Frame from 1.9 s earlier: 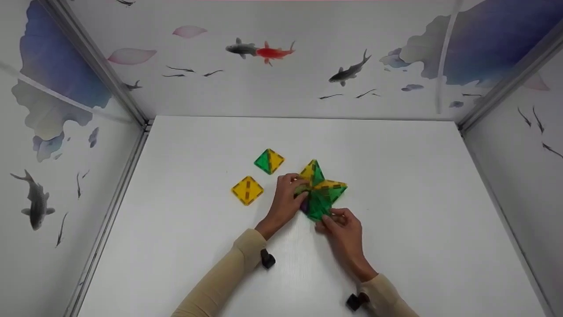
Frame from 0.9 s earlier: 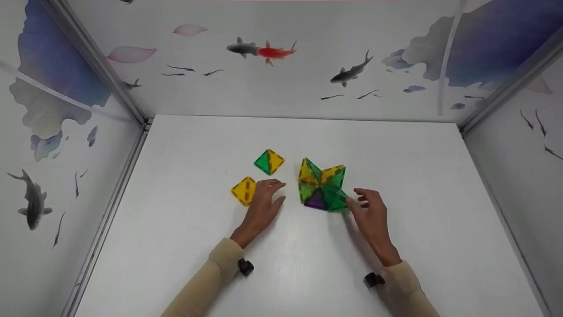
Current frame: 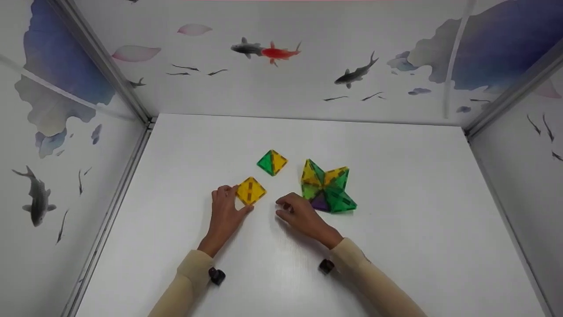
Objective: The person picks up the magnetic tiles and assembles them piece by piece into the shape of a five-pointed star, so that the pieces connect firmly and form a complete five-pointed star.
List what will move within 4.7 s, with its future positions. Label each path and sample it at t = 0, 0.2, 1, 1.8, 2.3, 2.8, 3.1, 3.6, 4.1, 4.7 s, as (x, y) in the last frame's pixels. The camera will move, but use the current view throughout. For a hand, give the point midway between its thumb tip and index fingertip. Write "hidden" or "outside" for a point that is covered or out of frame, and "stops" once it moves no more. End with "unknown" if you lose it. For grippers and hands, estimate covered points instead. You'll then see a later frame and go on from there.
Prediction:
yellow magnetic tile diamond: (251, 191) (250, 191) (260, 206) (270, 215) (278, 219) (297, 217) (308, 219) (317, 219) (316, 221) (321, 212)
left hand: (251, 196) (250, 196) (260, 206) (267, 212) (275, 214) (298, 208) (308, 207) (316, 206) (317, 201) (315, 175)
right hand: (281, 208) (276, 202) (276, 198) (280, 209) (288, 209) (309, 210) (321, 213) (329, 218) (327, 224) (332, 217)

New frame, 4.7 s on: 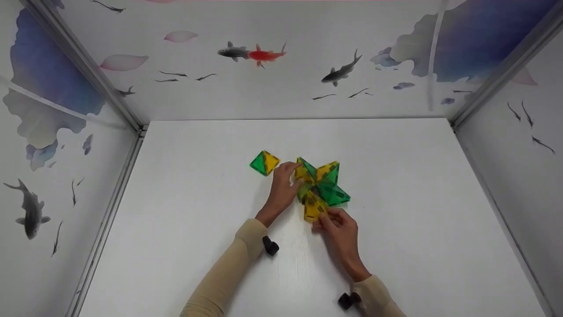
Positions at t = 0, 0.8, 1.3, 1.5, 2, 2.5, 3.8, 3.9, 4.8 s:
yellow magnetic tile diamond: (315, 208) (331, 203) (341, 201) stops
green and yellow magnetic tile diamond: (265, 163) (265, 163) (265, 163) (265, 163) (265, 163) (266, 162) (283, 226) stops
left hand: (307, 173) (302, 180) (302, 194) (295, 193) (268, 172) (268, 167) (283, 222) stops
right hand: (326, 213) (341, 208) (350, 201) (356, 197) (368, 198) (367, 202) (308, 222) (303, 225) (301, 224)

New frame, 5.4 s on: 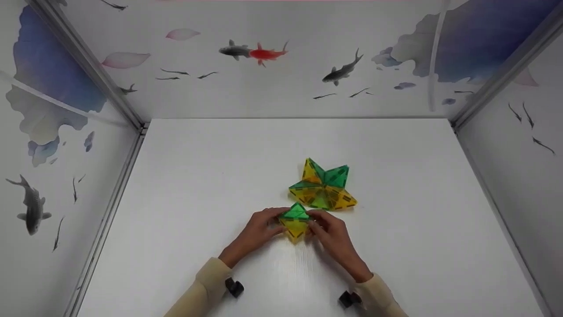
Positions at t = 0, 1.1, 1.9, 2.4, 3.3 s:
green and yellow magnetic tile diamond: (296, 222) (316, 211) (322, 209) (320, 206) (323, 203)
left hand: (294, 219) (319, 196) (318, 204) (319, 207) (323, 204)
right hand: (311, 218) (331, 218) stops

